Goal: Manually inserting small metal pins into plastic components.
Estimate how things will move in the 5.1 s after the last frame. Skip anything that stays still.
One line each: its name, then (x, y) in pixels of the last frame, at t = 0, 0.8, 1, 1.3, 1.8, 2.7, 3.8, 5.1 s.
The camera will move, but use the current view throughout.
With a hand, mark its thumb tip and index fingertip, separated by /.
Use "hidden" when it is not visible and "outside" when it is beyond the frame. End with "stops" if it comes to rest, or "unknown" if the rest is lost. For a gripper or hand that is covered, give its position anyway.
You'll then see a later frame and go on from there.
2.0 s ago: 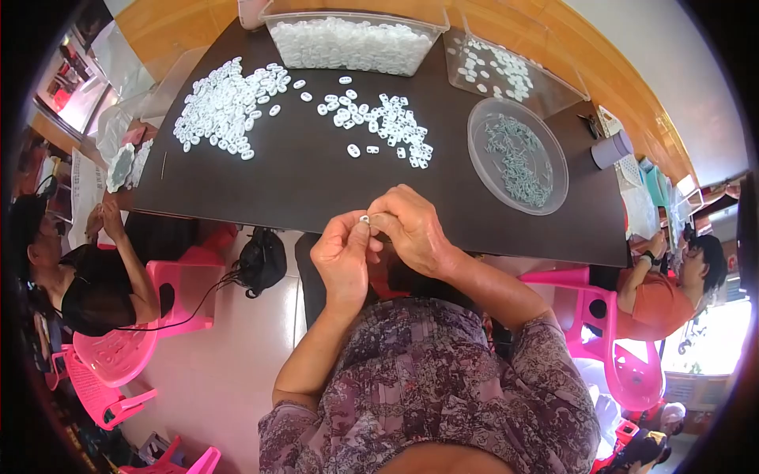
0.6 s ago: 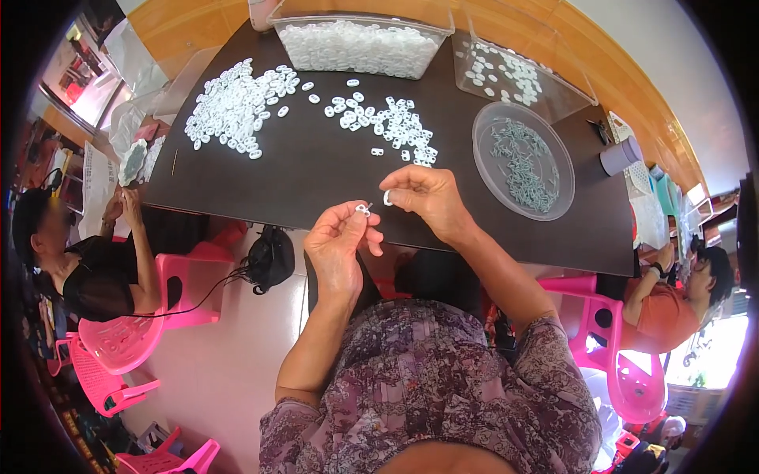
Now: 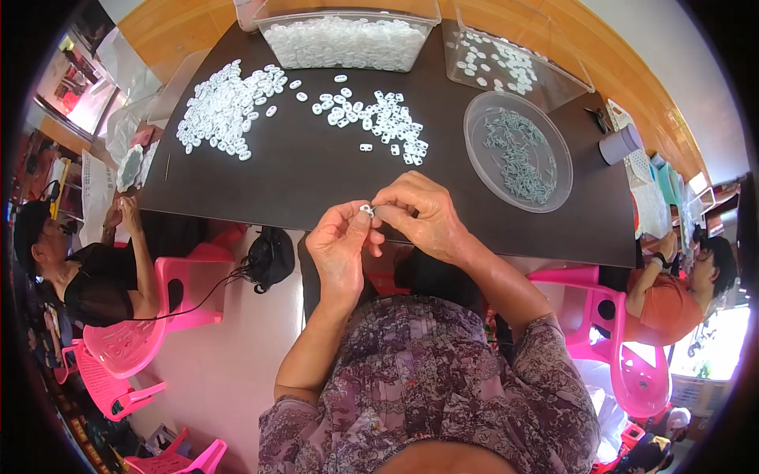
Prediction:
white oval plastic shell: (378, 200) (380, 208) (386, 209) (384, 209) (389, 205) (379, 206) (381, 209) (376, 215)

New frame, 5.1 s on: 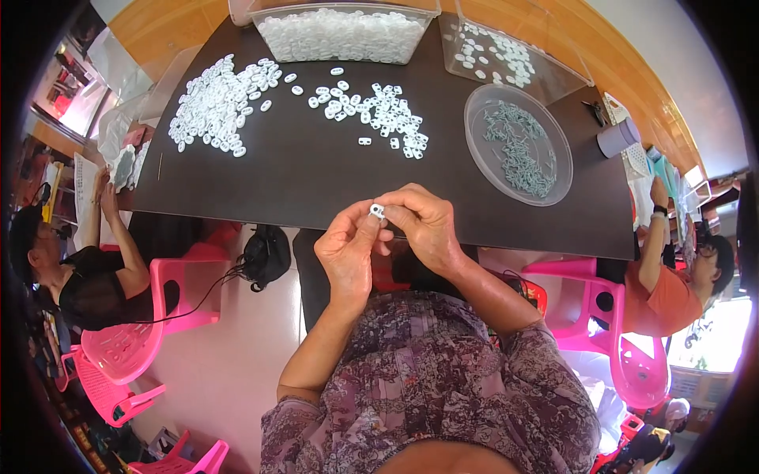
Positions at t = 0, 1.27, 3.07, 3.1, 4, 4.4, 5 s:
white two-hole plastic insert: hidden (382, 220) (372, 228) (372, 228) (373, 240) (373, 245) hidden
white oval plastic shell: (377, 211) (378, 213) (373, 221) (372, 222) (371, 227) (370, 238) (368, 234)
left hand: (373, 215)/(372, 200) (373, 217)/(371, 202) (364, 230)/(364, 210) (364, 231)/(364, 211) (361, 232)/(363, 217) (356, 246)/(359, 228) (364, 242)/(360, 227)
right hand: (390, 207)/(382, 202) (386, 222)/(381, 199) (376, 233)/(377, 210) (376, 233)/(377, 210) (373, 231)/(376, 215) (368, 244)/(373, 223) (367, 240)/(371, 223)

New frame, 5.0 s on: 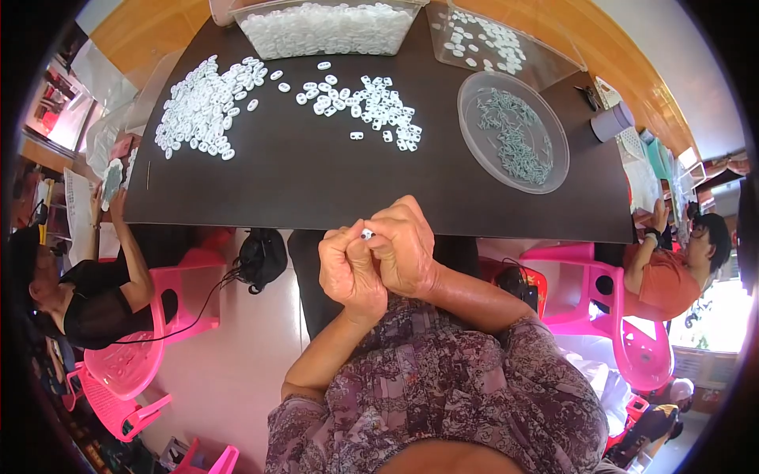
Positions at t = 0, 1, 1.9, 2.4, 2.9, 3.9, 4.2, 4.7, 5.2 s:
white oval plastic shell: (366, 233) (523, 9) hidden hidden hidden hidden hidden hidden hidden
white two-hole plastic insert: (356, 135) hidden hidden hidden (398, 203) (375, 219) (375, 219) (375, 225) (368, 221)
small metal pin: hidden hidden hidden hidden (411, 194) (386, 214) (383, 214) hidden hidden
left hand: (363, 242)/(357, 226) (350, 135)/(351, 132) (386, 191)/(384, 192) (385, 191)/(387, 186) (395, 200)/(393, 195) (380, 216)/(382, 213) (379, 219)/(380, 215) (378, 223)/(378, 220) (373, 221)/(377, 214)
right hand: (366, 240)/(370, 222) (525, 7)/(526, 2) (477, 127)/(482, 130) (496, 134)/(498, 132) (420, 197)/(416, 187) (394, 214)/(392, 199) (388, 215)/(390, 204) (387, 221)/(386, 213) (386, 218)/(382, 211)

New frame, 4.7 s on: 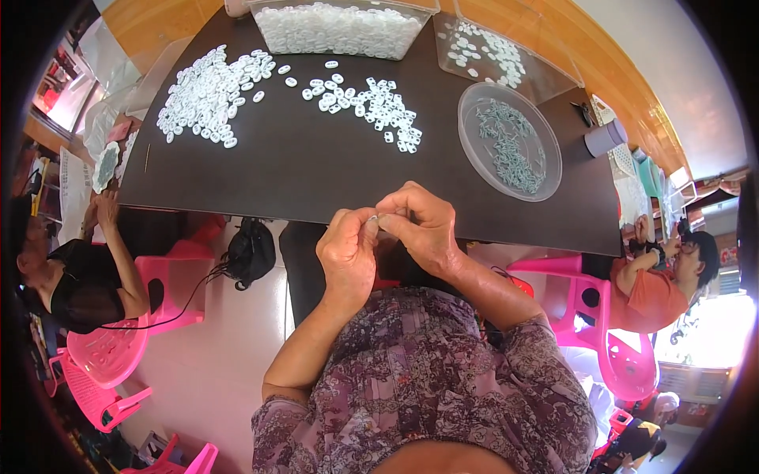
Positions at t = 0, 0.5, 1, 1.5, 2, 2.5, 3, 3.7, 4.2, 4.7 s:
white two-hole plastic insert: (374, 218) (368, 214) (366, 213) (357, 202) (359, 203) (360, 204) (359, 205) (350, 206) stops
small metal pin: hidden hidden hidden (365, 198) (366, 199) (367, 200) (368, 201) (356, 199) (354, 204) (351, 205)
white oval plastic shell: hidden hidden hidden hidden (342, 131) hidden hidden (362, 181) (354, 192) (352, 193)
left hand: (375, 218)/(375, 216) (370, 216)/(374, 210) (367, 216)/(372, 209) (356, 202)/(359, 196) (360, 203)/(362, 196) (359, 205)/(363, 197) (360, 206)/(362, 197) (351, 207)/(352, 195) (351, 209)/(354, 203) (349, 210)/(352, 205)
right hand: (384, 217)/(383, 209) (383, 214)/(379, 207) (380, 209)/(378, 207) (353, 104)/(344, 96) (366, 124)/(347, 118) (359, 138)/(346, 133) (363, 143)/(347, 142) (370, 180)/(367, 176) (364, 189)/(361, 185) (364, 189)/(361, 189)

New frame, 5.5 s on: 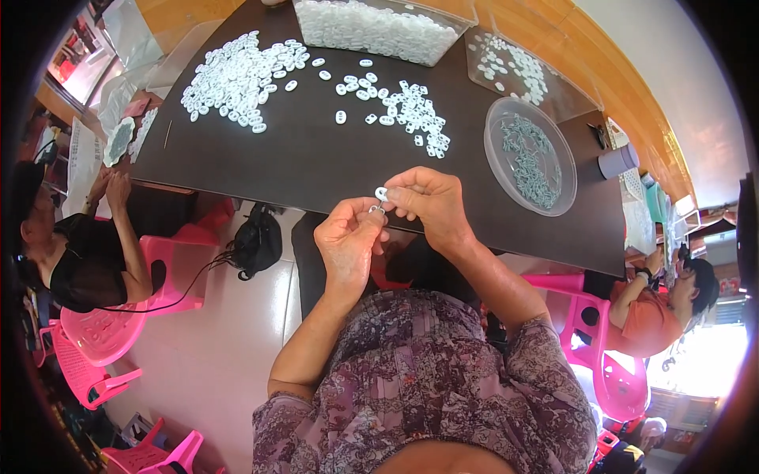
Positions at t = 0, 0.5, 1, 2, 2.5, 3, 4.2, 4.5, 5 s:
white two-hole plastic insert: (376, 210) (374, 210) (375, 209) hidden hidden (393, 217) (388, 227) (392, 229) (390, 236)
white oval plastic shell: (382, 193) (380, 194) (380, 196) (381, 205) (386, 205) (392, 208) (388, 218) (389, 219) (388, 228)
left hand: (377, 209)/(381, 205) (376, 210)/(380, 204) (377, 210)/(381, 205) (380, 211)/(381, 193) (376, 207)/(380, 194) (383, 211)/(386, 195) (376, 222)/(378, 206) (378, 225)/(379, 206) (377, 234)/(379, 213)
right hand: (391, 191)/(388, 187) (390, 191)/(388, 187) (389, 197)/(387, 193) (395, 206)/(392, 201) (391, 223)/(390, 203) (398, 221)/(400, 201) (390, 233)/(397, 205) (384, 239)/(396, 205) (384, 240)/(397, 218)

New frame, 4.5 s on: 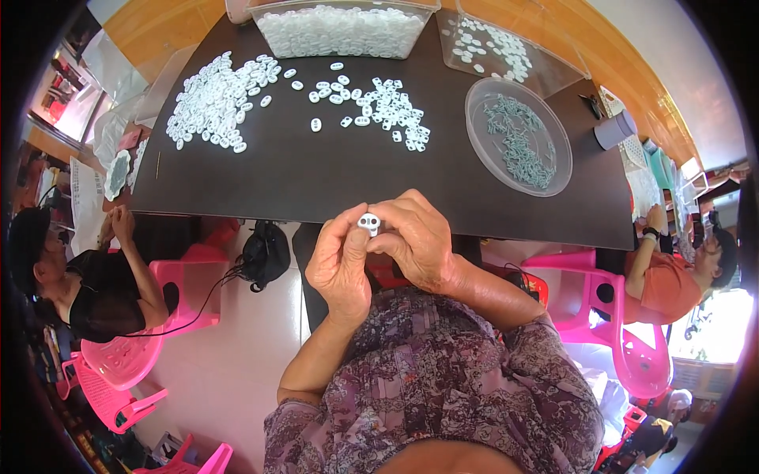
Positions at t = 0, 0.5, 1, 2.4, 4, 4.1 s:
white two-hole plastic insert: (346, 121) (346, 121) (346, 121) hidden (379, 189) (381, 189)
left hand: (358, 229)/(357, 209) (356, 238)/(357, 217) (355, 243)/(354, 223) (340, 128)/(340, 125) (376, 184)/(379, 183) (376, 185)/(379, 184)
right hand: (367, 242)/(372, 207) (367, 242)/(374, 220) (364, 238)/(369, 227) (527, 33)/(527, 26) (428, 182)/(426, 177) (417, 187)/(414, 182)

